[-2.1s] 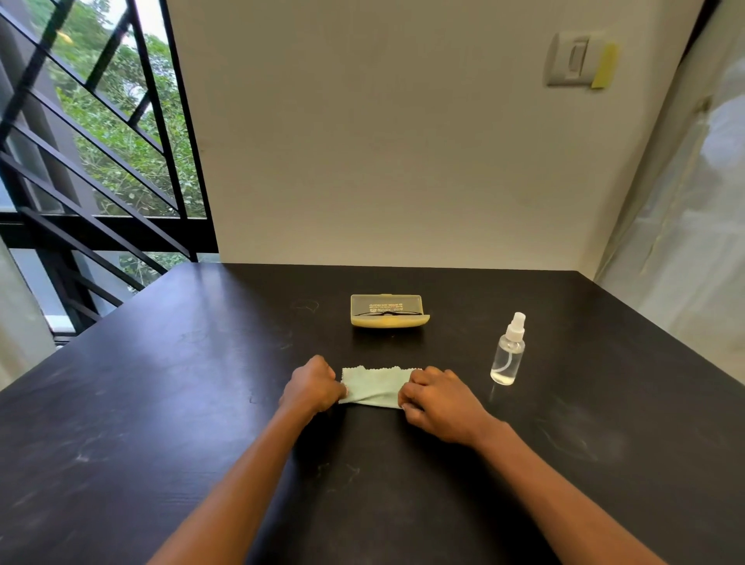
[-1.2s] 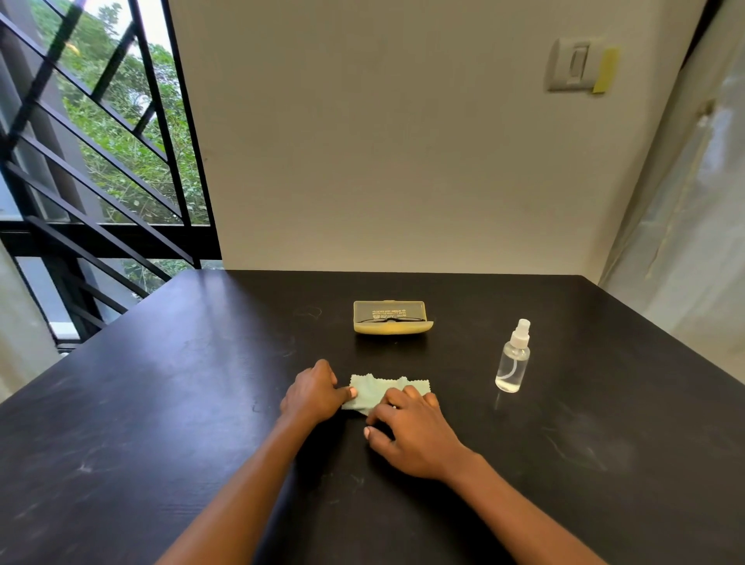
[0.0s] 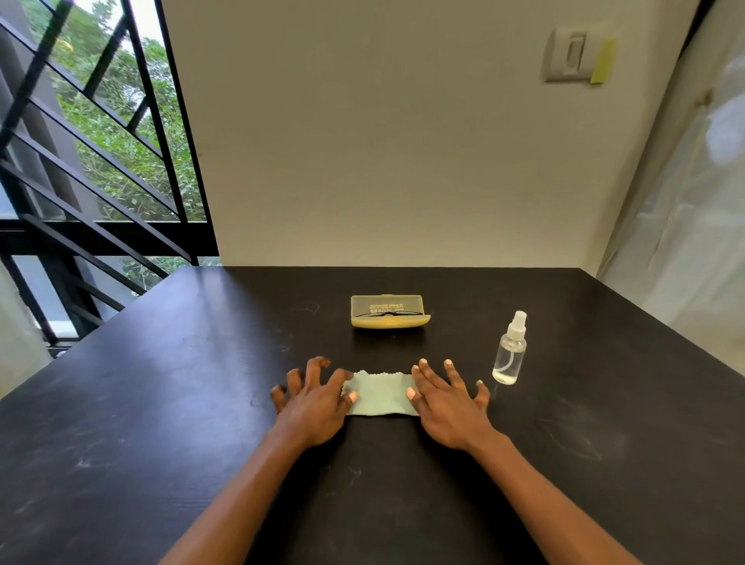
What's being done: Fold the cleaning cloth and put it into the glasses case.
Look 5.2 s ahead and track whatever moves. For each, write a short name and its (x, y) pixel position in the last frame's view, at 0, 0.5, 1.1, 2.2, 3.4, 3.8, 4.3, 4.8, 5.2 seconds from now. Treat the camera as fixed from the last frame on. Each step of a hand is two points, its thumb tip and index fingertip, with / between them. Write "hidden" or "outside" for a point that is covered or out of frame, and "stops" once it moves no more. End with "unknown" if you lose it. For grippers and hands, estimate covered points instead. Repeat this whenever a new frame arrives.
left hand: (354, 392)/(353, 376) (346, 408)/(355, 408) (353, 398)/(358, 396) (347, 379)/(347, 376) (347, 366)/(348, 362) (347, 371)/(348, 370) (358, 379)/(338, 377) (354, 372)/(347, 369) (356, 365)/(343, 357)
right hand: (412, 386)/(411, 365) (430, 413)/(420, 407) (420, 400)/(417, 397) (425, 385)/(420, 381) (426, 372)/(419, 370) (424, 375)/(419, 377) (400, 385)/(378, 359) (427, 395)/(407, 361) (399, 395)/(382, 362)

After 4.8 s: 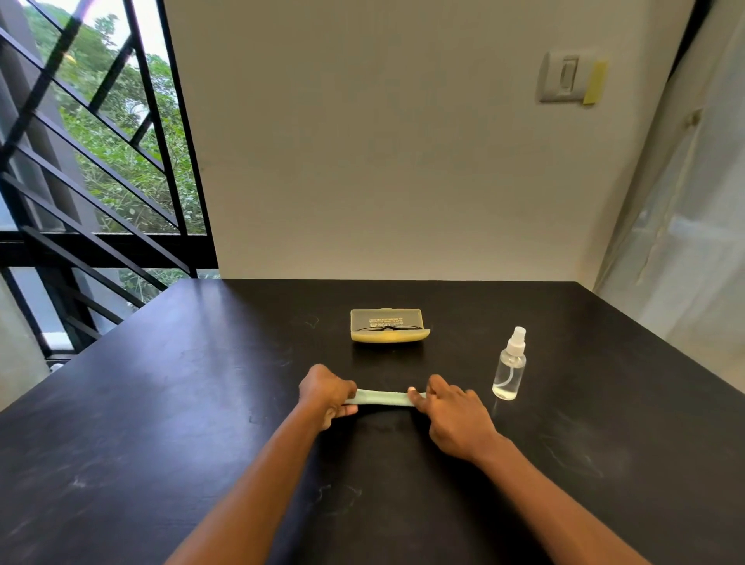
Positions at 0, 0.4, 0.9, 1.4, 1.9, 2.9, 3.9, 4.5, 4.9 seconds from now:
light green cleaning cloth: (383, 398) (376, 397) (393, 399) (397, 393) (407, 397) (408, 395) (390, 319) (388, 325) (389, 334)
left hand: (354, 388)/(347, 384) (356, 380)/(343, 372) (392, 362)/(379, 351) (384, 346)/(389, 353) (391, 394)/(396, 388) (400, 386)/(387, 385) (380, 313)/(382, 306) (375, 318)/(371, 317) (379, 329)/(376, 327)
right hand: (428, 411)/(408, 377) (400, 411)/(382, 377) (399, 355)/(390, 362) (407, 382)/(407, 375) (421, 392)/(421, 388) (420, 396)/(428, 385) (396, 313)/(395, 311) (397, 319)/(399, 318) (401, 332)/(401, 327)

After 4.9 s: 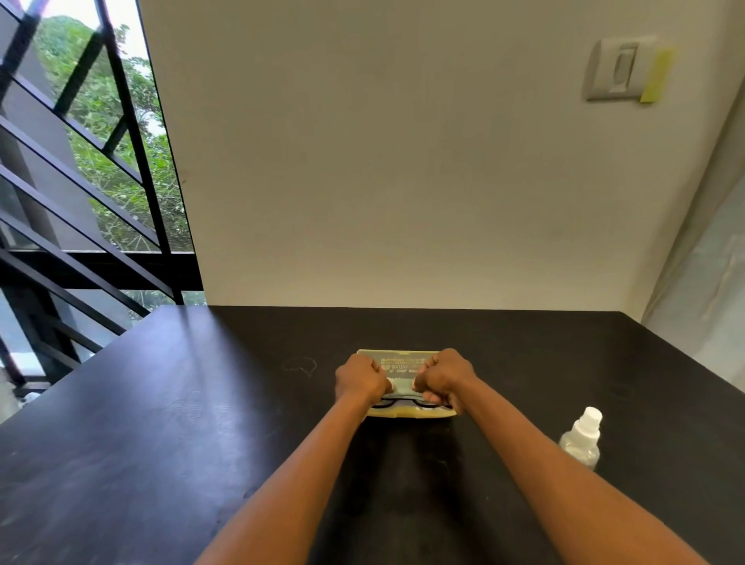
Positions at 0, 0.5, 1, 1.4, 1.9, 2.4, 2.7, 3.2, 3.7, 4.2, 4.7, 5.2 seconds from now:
yellow translucent glasses case: (405, 389) (405, 387) (405, 387) (404, 393) (404, 398) (398, 398) (397, 399) (406, 408) (405, 413) (404, 413) (403, 418) (406, 426)
left hand: (391, 383)/(387, 381) (390, 382)/(387, 377) (352, 387)/(360, 387) (353, 395)/(361, 389) (352, 395)/(361, 390) (362, 381)/(364, 368) (387, 408)/(378, 369) (392, 405)/(394, 369) (390, 411)/(391, 375) (389, 411)/(389, 380) (391, 423)/(384, 393) (372, 410)/(365, 395)
right hand: (419, 388)/(419, 382) (415, 350)/(416, 340) (429, 353)/(423, 346) (430, 366)/(427, 352) (425, 402)/(422, 381) (415, 409)/(410, 368) (415, 407)/(410, 370) (418, 416)/(412, 378) (417, 418)/(411, 380) (418, 419)/(412, 384) (416, 412)/(416, 403) (435, 405)/(440, 391)

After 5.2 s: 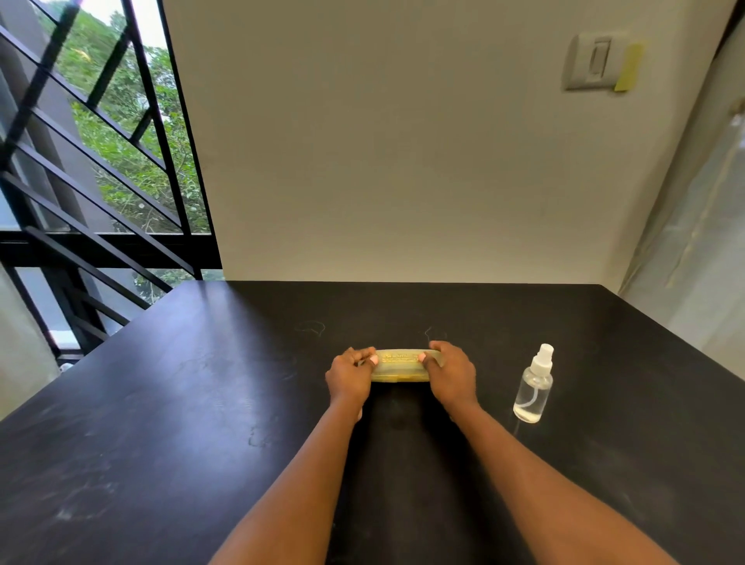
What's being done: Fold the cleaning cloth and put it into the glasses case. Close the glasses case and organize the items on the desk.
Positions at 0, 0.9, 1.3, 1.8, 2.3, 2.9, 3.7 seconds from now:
yellow translucent glasses case: (400, 366) (407, 402) (408, 409) stops
small clear spray bottle: (534, 386) (534, 386) (534, 386) (534, 386) (534, 386) (534, 385) (482, 378)
left hand: (373, 357)/(366, 347) (365, 389)/(356, 384) (365, 396)/(359, 389) (347, 365)/(358, 377) (492, 406)/(502, 403) (528, 392)/(515, 369) (478, 385)/(471, 374)
right hand: (425, 352)/(430, 343) (460, 390)/(450, 383) (462, 391)/(453, 387) (481, 383)/(473, 393) (561, 406)/(556, 405) (540, 382)/(536, 369) (491, 380)/(483, 367)

